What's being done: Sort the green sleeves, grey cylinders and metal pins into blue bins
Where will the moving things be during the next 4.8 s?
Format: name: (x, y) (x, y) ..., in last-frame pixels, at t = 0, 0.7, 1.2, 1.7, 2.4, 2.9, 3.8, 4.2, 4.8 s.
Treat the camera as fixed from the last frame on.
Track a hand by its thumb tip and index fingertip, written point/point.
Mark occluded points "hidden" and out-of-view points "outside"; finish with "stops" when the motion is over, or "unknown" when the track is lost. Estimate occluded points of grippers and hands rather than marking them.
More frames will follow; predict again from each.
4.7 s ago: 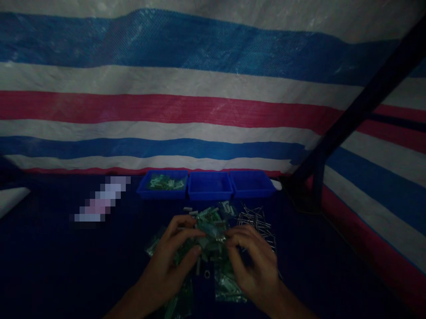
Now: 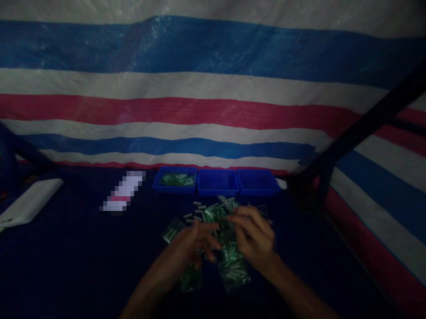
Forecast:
small clear bag of green sleeves: (226, 228) (208, 223) (181, 176) hidden hidden hidden hidden hidden hidden
small clear bag of green sleeves: (172, 232) (172, 232) (172, 232) (177, 219) (219, 208) (218, 211) (182, 171) (181, 177) hidden
left hand: (200, 225)/(218, 236) (195, 233)/(200, 211) (180, 195)/(177, 179) (175, 219)/(173, 216) (211, 224)/(218, 222) (207, 215)/(210, 212) (175, 173)/(172, 170) (210, 202)/(204, 192) (212, 211)/(211, 207)
right hand: (235, 221)/(226, 221) (215, 222)/(210, 226) (232, 209)/(226, 209) (228, 210)/(223, 211) (229, 214)/(224, 211) (227, 221)/(221, 213) (234, 210)/(230, 207) (231, 212)/(226, 210) (222, 222)/(217, 217)

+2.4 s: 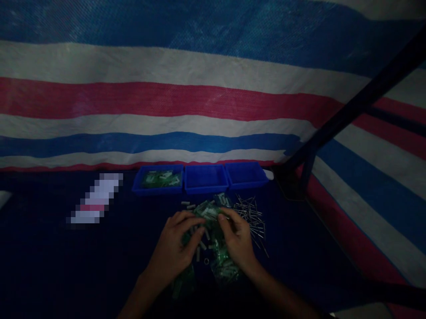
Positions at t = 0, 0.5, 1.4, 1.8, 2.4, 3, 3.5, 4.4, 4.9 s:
small clear bag of green sleeves: (207, 212) (206, 214) (163, 173) (163, 179) hidden hidden hidden hidden hidden
small clear bag of green sleeves: (205, 216) (205, 216) (205, 216) (205, 216) (206, 212) (219, 211) (209, 212) (215, 207) (192, 203)
left hand: (200, 228)/(208, 224) (195, 219)/(198, 216) (154, 177)/(151, 173) (198, 204)/(190, 193) (201, 211)/(199, 206) (211, 221)/(216, 227) (198, 204)/(202, 210) (196, 214)/(203, 215) (184, 199)/(182, 205)
right hand: (219, 215)/(213, 212) (216, 223)/(210, 215) (224, 210)/(219, 206) (220, 212)/(215, 209) (212, 222)/(206, 218) (224, 206)/(218, 218) (223, 221)/(210, 216) (223, 211)/(217, 216) (221, 217)/(213, 213)

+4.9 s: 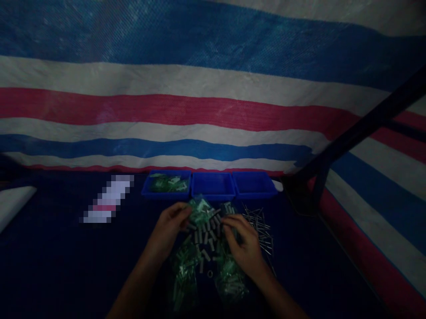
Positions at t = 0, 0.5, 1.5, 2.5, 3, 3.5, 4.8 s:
small clear bag of green sleeves: (200, 210) (168, 183) (168, 183) (168, 183) (168, 183) (168, 183) hidden
small clear bag of pale green sleeves: (228, 208) (228, 208) (232, 212) (217, 224) (222, 221) (215, 224) (179, 191)
left hand: (193, 205)/(190, 211) (175, 196)/(165, 186) (215, 229)/(219, 227) (209, 224)/(210, 224) (212, 227)/(215, 227) (208, 221)/(207, 225) (175, 195)/(174, 194)
right hand: (228, 227)/(220, 222) (233, 215)/(234, 206) (233, 214)/(238, 200) (227, 229)/(222, 226) (230, 222)/(224, 220) (226, 233)/(216, 229) (230, 231)/(219, 226)

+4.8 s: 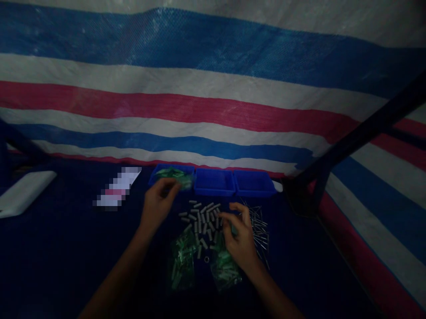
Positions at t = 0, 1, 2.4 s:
clear bag of green sleeves: (222, 245) (222, 245) (232, 205)
left hand: (179, 184)/(178, 184) (182, 190)/(184, 182) (214, 218)/(221, 215)
right hand: (227, 221)/(217, 216) (226, 213)/(221, 212) (238, 207)/(241, 199)

